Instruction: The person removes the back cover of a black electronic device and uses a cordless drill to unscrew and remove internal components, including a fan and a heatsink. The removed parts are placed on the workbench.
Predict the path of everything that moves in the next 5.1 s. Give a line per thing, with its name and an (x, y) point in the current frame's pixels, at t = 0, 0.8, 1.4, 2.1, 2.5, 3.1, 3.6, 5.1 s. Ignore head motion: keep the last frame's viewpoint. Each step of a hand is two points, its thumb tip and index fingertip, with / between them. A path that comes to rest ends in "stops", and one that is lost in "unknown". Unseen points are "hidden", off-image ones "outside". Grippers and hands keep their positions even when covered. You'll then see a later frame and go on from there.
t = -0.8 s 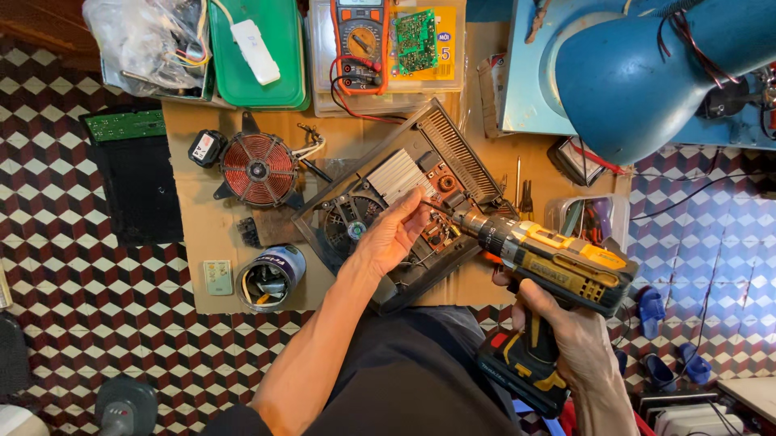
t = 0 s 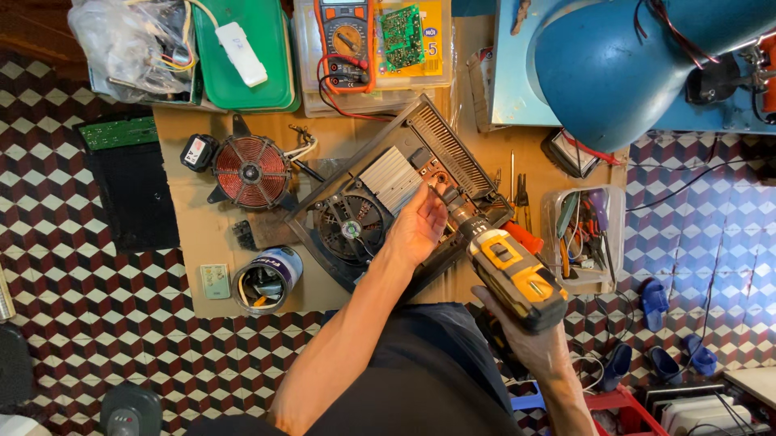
yellow and black cordless drill: (509, 274) (493, 227) (487, 183) (481, 177) (486, 168) (492, 168) (635, 272) (603, 204)
left hand: (423, 185)/(431, 187) (431, 182)/(432, 176) (400, 218)/(389, 196) (396, 252)/(358, 203) (392, 245)/(364, 203) (423, 201)/(424, 182) (386, 171)/(381, 173) (454, 259)/(453, 258)
right hand: (480, 298)/(485, 276) (461, 245)/(474, 232) (458, 206)/(468, 175) (452, 209)/(461, 180) (457, 207)/(465, 174) (463, 206)/(466, 172) (601, 280)/(604, 256) (607, 234)/(602, 230)

